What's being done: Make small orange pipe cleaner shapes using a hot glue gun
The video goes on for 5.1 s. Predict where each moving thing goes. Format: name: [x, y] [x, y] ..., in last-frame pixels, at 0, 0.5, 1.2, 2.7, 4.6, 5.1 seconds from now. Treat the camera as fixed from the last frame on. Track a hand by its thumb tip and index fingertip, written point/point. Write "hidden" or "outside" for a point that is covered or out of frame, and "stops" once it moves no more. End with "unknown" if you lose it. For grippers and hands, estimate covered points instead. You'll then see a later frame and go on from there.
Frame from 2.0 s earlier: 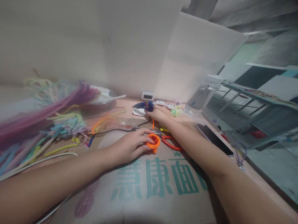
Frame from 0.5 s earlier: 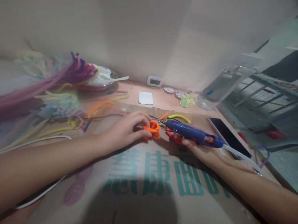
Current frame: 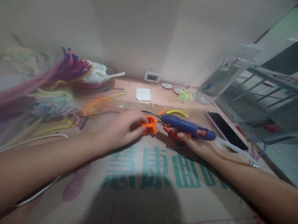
blue hot glue gun: [187, 127] [187, 126] [187, 126] hidden [185, 135] [186, 133]
orange pipe cleaner shape: [150, 124] [148, 131] [150, 130] [149, 123] [150, 118] [150, 118]
left hand: [146, 128]/[147, 126] [143, 127]/[148, 123] [141, 128]/[145, 125] [145, 126]/[148, 114] [147, 125]/[149, 120] [146, 125]/[149, 117]

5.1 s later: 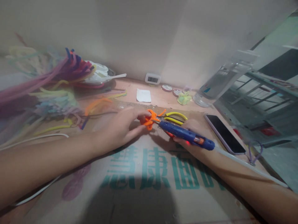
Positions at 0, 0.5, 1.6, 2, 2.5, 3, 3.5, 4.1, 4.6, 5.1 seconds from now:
blue hot glue gun: [186, 135] [186, 134] [169, 90] [156, 91] stops
orange pipe cleaner shape: [150, 119] [150, 120] [153, 125] [154, 124] [155, 124] [153, 124] [151, 124] [149, 123] [151, 127] [149, 127]
left hand: [147, 126]/[149, 118] [145, 125]/[149, 116] [146, 128]/[153, 119] [146, 128]/[153, 121] [148, 128]/[154, 121] [149, 127]/[157, 121] [145, 125]/[154, 118] [144, 118]/[145, 124] [148, 124]/[146, 124] [149, 126]/[146, 128]
right hand: [169, 140]/[174, 135] [168, 137]/[173, 133] [167, 98]/[168, 99] [156, 97]/[157, 97] [168, 115]/[160, 108] [161, 120]/[151, 112] [158, 119]/[151, 118] [153, 120]/[150, 120] [157, 122]/[151, 123] [158, 121]/[150, 119]

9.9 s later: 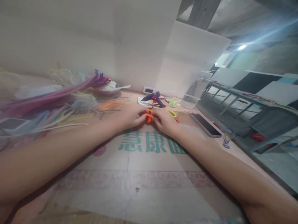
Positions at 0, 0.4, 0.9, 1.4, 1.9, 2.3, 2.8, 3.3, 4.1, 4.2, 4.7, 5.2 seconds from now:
left hand: [145, 115]/[148, 116] [147, 117]/[147, 118] [145, 118]/[146, 119] [146, 118]/[145, 119] [143, 113]/[147, 113] [144, 108]/[142, 114] [143, 111]/[146, 113] [141, 111]/[141, 115] [145, 111]/[145, 112] [147, 114]/[148, 114] [147, 116]/[146, 118] [147, 117]/[146, 119]

